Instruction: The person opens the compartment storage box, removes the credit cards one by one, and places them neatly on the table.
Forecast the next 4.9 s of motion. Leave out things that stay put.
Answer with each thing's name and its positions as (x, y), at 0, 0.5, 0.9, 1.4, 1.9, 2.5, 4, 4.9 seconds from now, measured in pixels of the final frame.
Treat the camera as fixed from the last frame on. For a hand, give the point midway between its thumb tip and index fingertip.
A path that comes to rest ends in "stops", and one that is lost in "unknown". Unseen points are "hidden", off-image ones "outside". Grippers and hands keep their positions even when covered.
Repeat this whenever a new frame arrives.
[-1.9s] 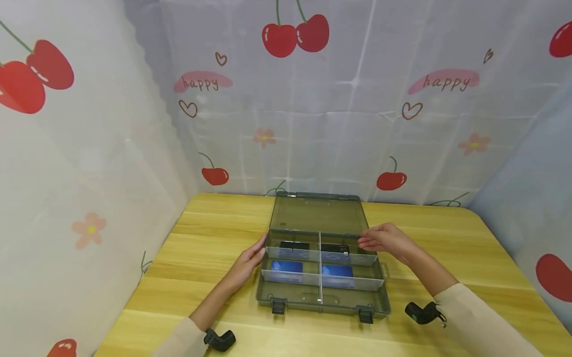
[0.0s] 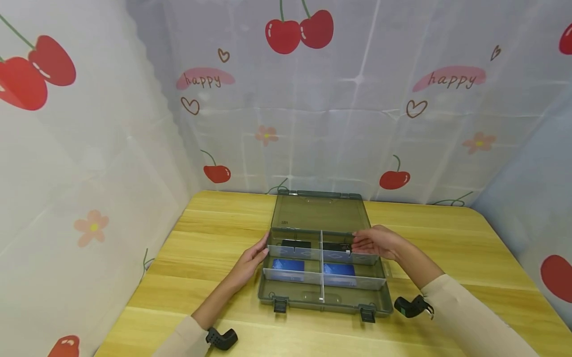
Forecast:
black credit card: (337, 249) (337, 247) (337, 248) (336, 247) (337, 247) (337, 246) (349, 239) (358, 237)
right hand: (355, 237) (354, 239) (354, 239) (354, 241) (352, 241) (350, 241) (366, 230) (377, 230)

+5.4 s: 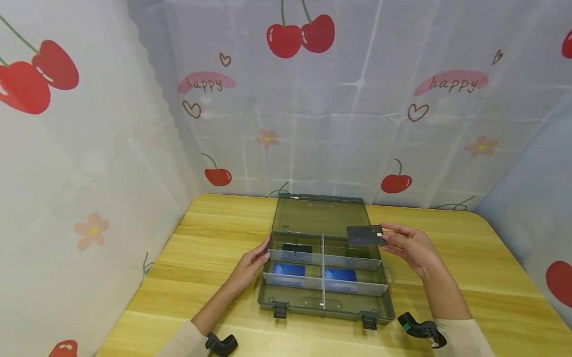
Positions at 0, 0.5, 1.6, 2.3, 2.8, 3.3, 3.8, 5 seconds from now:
black credit card: (366, 236) (371, 233) (396, 230) (407, 234) (409, 240) (410, 245) (410, 246) (405, 247)
right hand: (382, 229) (389, 227) (414, 226) (425, 231) (428, 237) (428, 242) (427, 243) (431, 239)

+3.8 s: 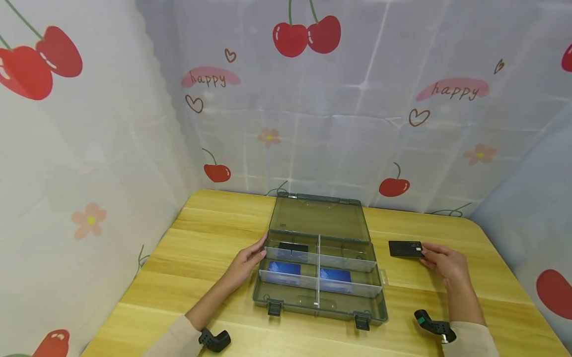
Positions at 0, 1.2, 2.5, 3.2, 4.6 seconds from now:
right hand: (422, 247) (426, 243) (419, 228) (405, 226) (384, 230)

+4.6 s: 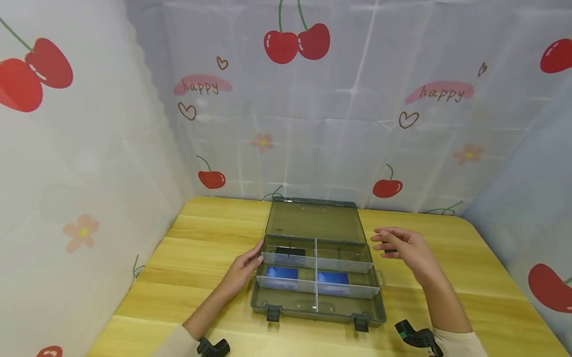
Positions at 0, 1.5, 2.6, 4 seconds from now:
right hand: (380, 231) (355, 270) (352, 268) (342, 266)

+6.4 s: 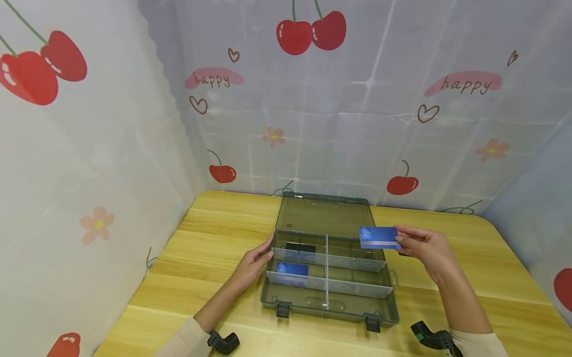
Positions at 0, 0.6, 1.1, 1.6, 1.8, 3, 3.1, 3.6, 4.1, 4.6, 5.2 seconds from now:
blue credit card: (380, 238) (394, 230) (410, 227) (416, 227) (420, 228) (442, 236) (444, 238) (449, 245) (451, 249) stops
right hand: (396, 231) (414, 226) (430, 224) (436, 225) (439, 226) (459, 236) (461, 238) (467, 244) (469, 249) stops

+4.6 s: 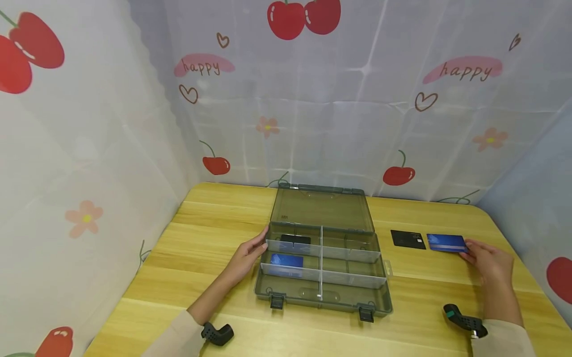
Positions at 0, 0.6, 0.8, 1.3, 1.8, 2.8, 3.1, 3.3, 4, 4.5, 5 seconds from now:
right hand: (467, 241) (466, 241) (466, 241) (467, 241) (468, 240) (467, 240) (467, 240) (467, 240) (468, 238) (465, 221) (451, 213)

